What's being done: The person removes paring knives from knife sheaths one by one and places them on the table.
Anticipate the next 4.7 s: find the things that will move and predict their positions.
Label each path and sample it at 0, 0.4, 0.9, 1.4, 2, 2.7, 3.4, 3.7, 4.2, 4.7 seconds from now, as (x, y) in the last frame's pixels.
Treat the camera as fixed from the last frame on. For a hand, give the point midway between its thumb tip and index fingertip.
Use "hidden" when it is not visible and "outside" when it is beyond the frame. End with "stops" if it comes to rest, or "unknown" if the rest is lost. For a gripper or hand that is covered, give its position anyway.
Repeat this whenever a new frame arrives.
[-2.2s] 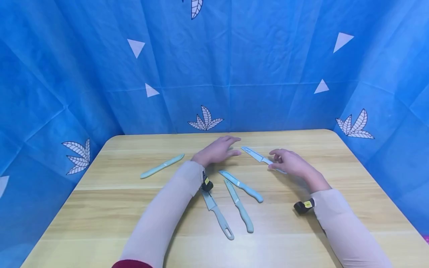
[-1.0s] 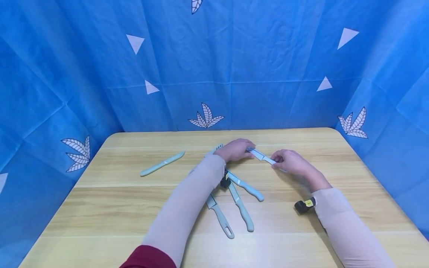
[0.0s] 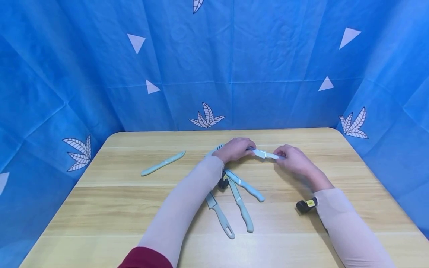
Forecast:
mint paring knife with slotted handle: (267, 155) (266, 152) (261, 151) (253, 156) (247, 162) (243, 166) (241, 167) (239, 167) (235, 169) (234, 174)
mint vented knife sheath: (256, 153) (255, 150) (250, 149) (242, 152) (234, 158) (229, 162) (226, 163) (223, 163) (220, 164) (220, 168)
left hand: (254, 152) (252, 150) (247, 150) (240, 152) (233, 158) (229, 163) (220, 157) (217, 157) (215, 158) (218, 164)
right hand: (274, 158) (272, 156) (267, 153) (258, 158) (252, 165) (245, 169) (244, 171) (241, 171) (236, 172) (234, 177)

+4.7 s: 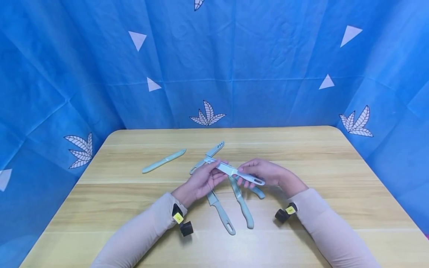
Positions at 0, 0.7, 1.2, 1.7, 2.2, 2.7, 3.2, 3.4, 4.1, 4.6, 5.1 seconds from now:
mint paring knife with slotted handle: (235, 172) (236, 173) (237, 174) (237, 175) (239, 176) (240, 175) (240, 175) (240, 175) (242, 175) stops

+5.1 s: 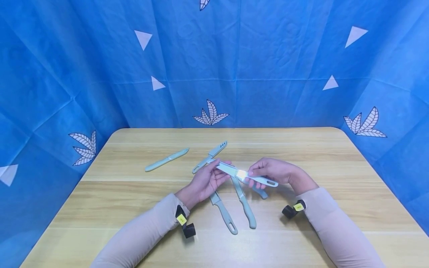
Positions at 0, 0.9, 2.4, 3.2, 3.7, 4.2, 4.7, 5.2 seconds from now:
mint paring knife with slotted handle: (247, 175) (249, 175) (254, 173) (257, 172) (259, 170) (257, 165) (263, 160) (271, 161)
mint vented knife sheath: (222, 167) (221, 166) (215, 161) (213, 158) (211, 156) (208, 157) (212, 155) (220, 155)
left hand: (220, 161) (219, 160) (213, 155) (210, 152) (207, 150) (205, 150) (210, 149) (217, 148)
right hand: (245, 179) (249, 180) (255, 179) (257, 177) (259, 175) (259, 171) (263, 165) (270, 164)

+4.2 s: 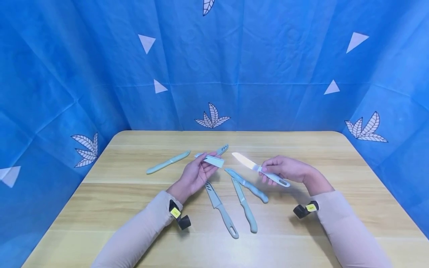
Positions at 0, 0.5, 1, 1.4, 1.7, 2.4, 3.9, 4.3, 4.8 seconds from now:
mint paring knife with slotted handle: (259, 168) (265, 163) (273, 164) (278, 163) (284, 163) (292, 162) (309, 162) (315, 164) (317, 165)
mint vented knife sheath: (210, 159) (214, 158) (222, 158) (228, 156) (236, 156) (249, 155) (279, 161) (285, 162) (294, 165)
left hand: (207, 153) (211, 152) (219, 151) (226, 150) (234, 150) (248, 150) (279, 157) (286, 160) (295, 165)
right hand: (260, 174) (264, 168) (271, 167) (277, 167) (282, 167) (290, 166) (308, 164) (313, 164) (316, 165)

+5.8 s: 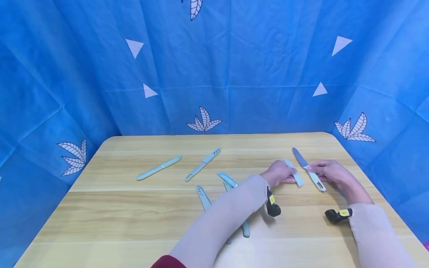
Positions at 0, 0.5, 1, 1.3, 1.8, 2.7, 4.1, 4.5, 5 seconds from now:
left hand: (294, 173) (294, 174) (297, 176) (297, 177) (298, 178) (292, 172) (258, 175) (247, 174) (234, 174)
right hand: (306, 170) (305, 170) (305, 170) (305, 171) (305, 172) (304, 162) (276, 172) (265, 176) (255, 182)

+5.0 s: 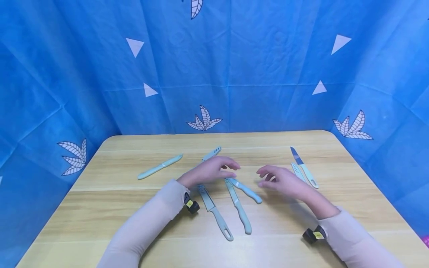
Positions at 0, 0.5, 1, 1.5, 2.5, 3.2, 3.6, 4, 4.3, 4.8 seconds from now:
light blue sheathed paring knife: (240, 186) (240, 186) (239, 185) (240, 184) (241, 181) (238, 178) (237, 177) (235, 177) (234, 179) (230, 178)
left hand: (236, 172) (230, 175) (229, 178) (226, 178) (223, 174) (219, 170) (219, 165) (217, 162) (216, 162) (214, 160)
right hand: (256, 180) (248, 184) (246, 188) (245, 193) (249, 188) (243, 184) (238, 183) (236, 182) (234, 184) (230, 184)

